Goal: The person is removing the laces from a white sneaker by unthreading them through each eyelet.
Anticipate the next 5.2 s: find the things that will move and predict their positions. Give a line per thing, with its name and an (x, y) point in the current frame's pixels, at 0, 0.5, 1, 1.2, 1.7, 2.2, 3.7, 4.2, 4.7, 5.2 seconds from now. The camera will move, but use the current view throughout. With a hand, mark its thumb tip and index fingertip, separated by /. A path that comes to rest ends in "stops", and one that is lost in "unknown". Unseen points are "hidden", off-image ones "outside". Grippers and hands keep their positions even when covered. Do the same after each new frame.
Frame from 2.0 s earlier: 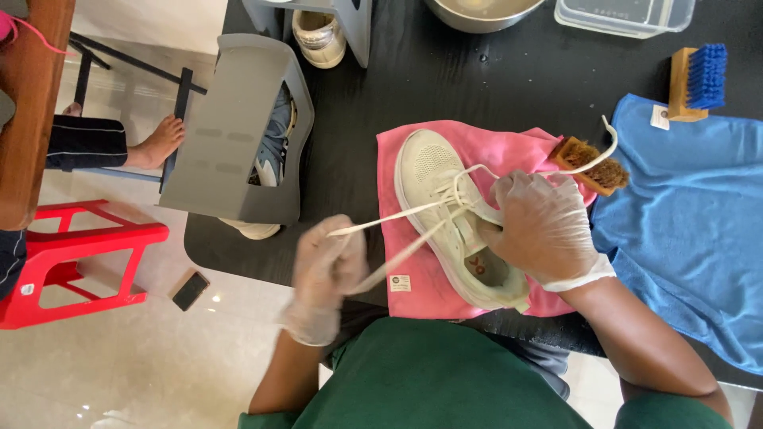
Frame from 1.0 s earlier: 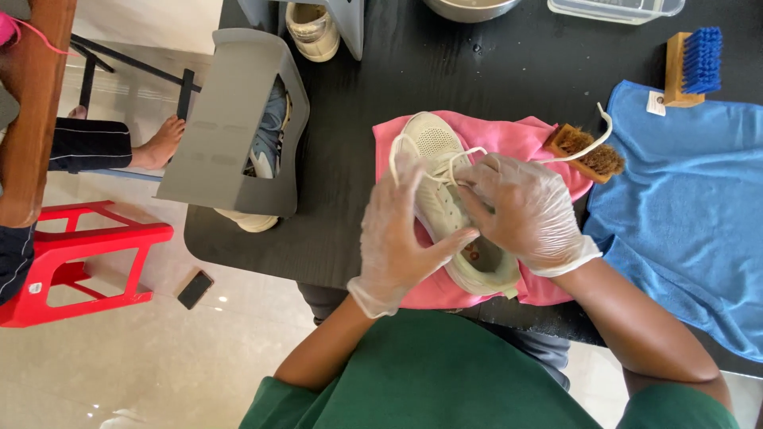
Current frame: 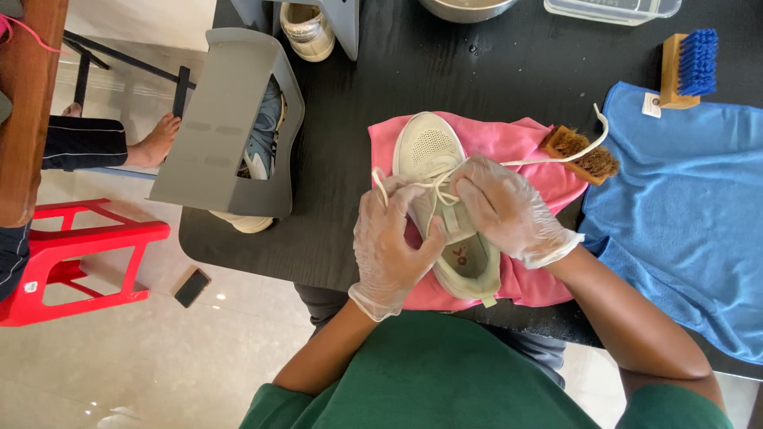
white sneaker: (446, 212) (445, 211) (447, 212) (448, 210) (446, 211) (454, 217) (443, 192) stops
white shoelace: (441, 186) (444, 178) (447, 178) (447, 180) (451, 186) (465, 195) (461, 171) (453, 171) (446, 173) (433, 177)
left hand: (435, 222)/(420, 197) (433, 224)/(440, 181) (433, 230)/(444, 185) (431, 230)/(439, 180) (420, 230)/(420, 171) (416, 218)/(421, 175) (424, 200)/(414, 209) (426, 192)/(411, 156) (440, 202)/(439, 183) (435, 202)/(427, 184)
right hand: (459, 184)/(456, 193) (460, 206)/(467, 185) (451, 188)/(459, 204) (455, 186)/(457, 203) (461, 188)/(456, 190) (492, 180)/(505, 213) (616, 208)/(607, 188) (524, 200)/(509, 183) (458, 194)/(451, 172) (454, 175)/(454, 163)

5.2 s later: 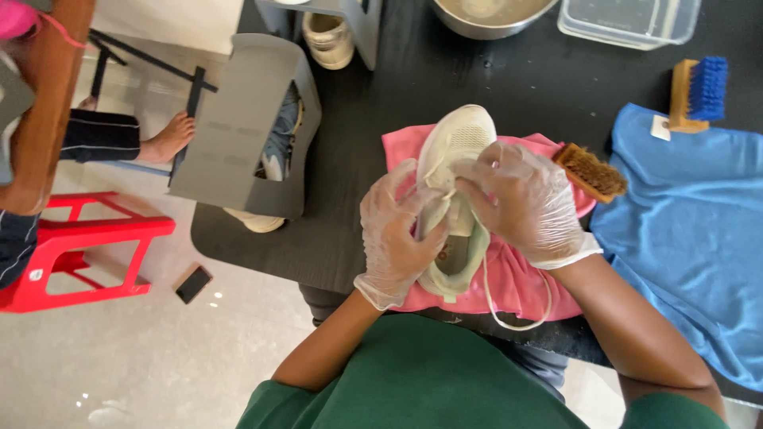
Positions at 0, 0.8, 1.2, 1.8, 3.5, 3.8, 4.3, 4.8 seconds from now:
white sneaker: (453, 203) (458, 207) (472, 205) (474, 198) (495, 190) (481, 189) (459, 179) (459, 178)
white shoelace: (446, 185) (464, 189) (471, 192) (495, 183) (521, 208) (516, 199) (469, 191) (463, 194)
left hand: (447, 210)/(440, 192) (436, 232)/(440, 198) (445, 219)/(442, 217) (441, 216)/(448, 204) (456, 207)/(458, 223) (450, 209)/(447, 233) (432, 211)/(441, 223) (442, 209)/(444, 232)
right hand: (468, 184)/(468, 172) (463, 188)/(467, 191) (479, 187)/(474, 178) (520, 186)/(505, 196) outside (683, 183)/(674, 162) (473, 187)/(495, 178) (487, 187)/(493, 188)

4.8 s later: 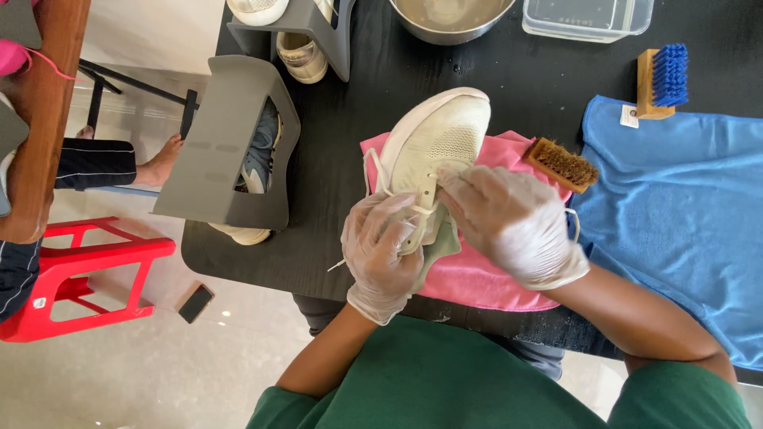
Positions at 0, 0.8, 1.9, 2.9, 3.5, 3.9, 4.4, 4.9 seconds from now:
white sneaker: (424, 181) (415, 174) (427, 178) (435, 177) (444, 176) (415, 155) (395, 165) (409, 191)
white shoelace: (432, 197) (430, 177) (441, 186) (450, 190) (448, 188) (437, 177) (439, 199) (448, 218)
left hand: (411, 213)/(414, 234) (394, 195)/(399, 219) (404, 201)/(405, 227) (408, 206)/(406, 214) (401, 192)/(401, 199) (369, 169)/(373, 180) (334, 188)/(351, 183) (351, 204)/(360, 200)
right hand: (454, 188)/(459, 189) (447, 183)/(454, 178) (469, 186)/(464, 186) (502, 158)/(490, 175) (485, 171)/(487, 195) (498, 187)/(490, 216) (480, 257)/(456, 233) (501, 255)/(498, 258)

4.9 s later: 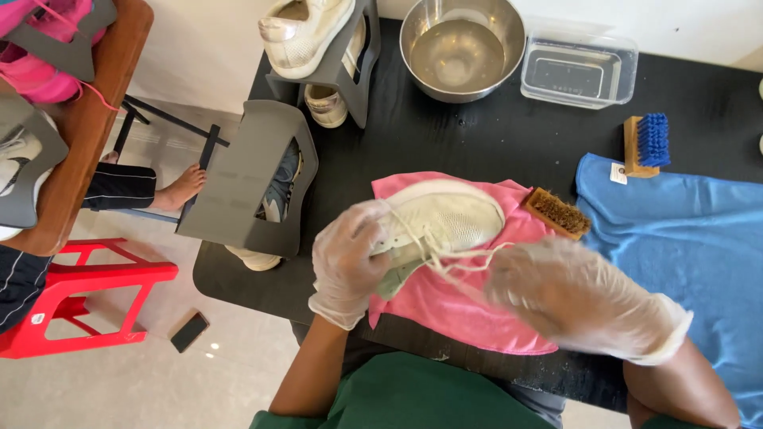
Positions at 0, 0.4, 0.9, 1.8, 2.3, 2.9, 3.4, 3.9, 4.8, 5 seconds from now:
white sneaker: (417, 232) (405, 236) (382, 223) (398, 219) (395, 220) (389, 218) (404, 241) stops
white shoelace: (453, 260) (458, 258) (470, 256) (466, 253) (495, 244) (478, 233) (452, 266) (438, 273) (498, 241) (494, 236)
left hand: (364, 241)/(373, 238) (375, 234)/(372, 230) (398, 236)/(347, 222) (383, 225)/(383, 197) (406, 242)/(393, 248) (398, 234)/(387, 250) (407, 267)/(400, 275) (417, 279)/(405, 288) (417, 273)/(399, 289) (416, 273)/(402, 287)
right hand: (502, 297)/(499, 300) (516, 294)/(507, 287) (551, 315)/(546, 316) (541, 253)/(529, 238) (417, 250)/(429, 233) (425, 270)/(428, 268) (467, 244)/(480, 249) (436, 265)/(460, 258) (587, 224)/(569, 214) (597, 218)/(593, 203)

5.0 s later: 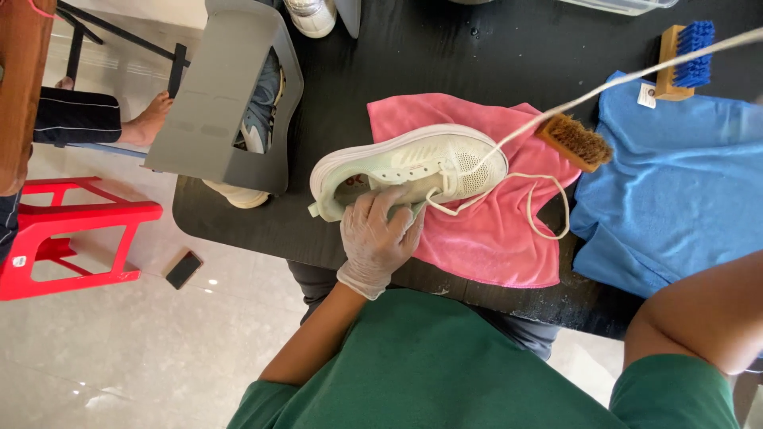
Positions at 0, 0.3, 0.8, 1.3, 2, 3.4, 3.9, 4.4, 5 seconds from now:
white sneaker: (409, 170) (408, 171) (413, 181) (424, 231) (422, 198) (386, 195) (401, 204) (420, 198) (414, 210)
white shoelace: (507, 161) (498, 173) (523, 145) (521, 167) (470, 132) hidden hidden (608, 167) (584, 176)
left hand: (418, 203)/(403, 219) (408, 203)/(411, 219) (438, 200)/(388, 213) (432, 183)/(379, 210) (421, 172)/(382, 204) (334, 148)/(320, 194) (368, 167)/(344, 205) (425, 198)/(402, 226) (452, 240)/(434, 231)
right hand: (631, 137)/(628, 120) (506, 209)/(474, 200) (474, 202)/(467, 192) (482, 234)/(479, 248) (463, 242)/(482, 230) unknown

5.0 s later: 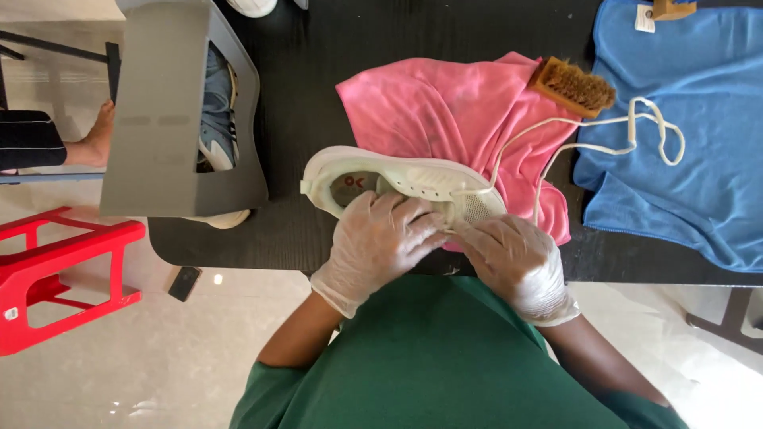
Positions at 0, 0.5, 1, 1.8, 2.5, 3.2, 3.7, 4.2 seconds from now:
white sneaker: (403, 191) (398, 194) (400, 189) (387, 181) stops
white shoelace: (584, 133) (586, 143) (584, 143) (637, 161) (615, 373) (672, 252) outside outside
left hand: (450, 226)/(430, 220) (439, 236)/(426, 224) (423, 196)/(427, 188) (454, 219)/(443, 214) (541, 332)/(509, 330) (553, 289)/(559, 245) outside outside
right hand: (460, 236)/(461, 231) (500, 214)/(503, 196) (515, 191)/(503, 193) (620, 181)/(629, 181) outside/(725, 428) (673, 219)/(654, 215) outside outside

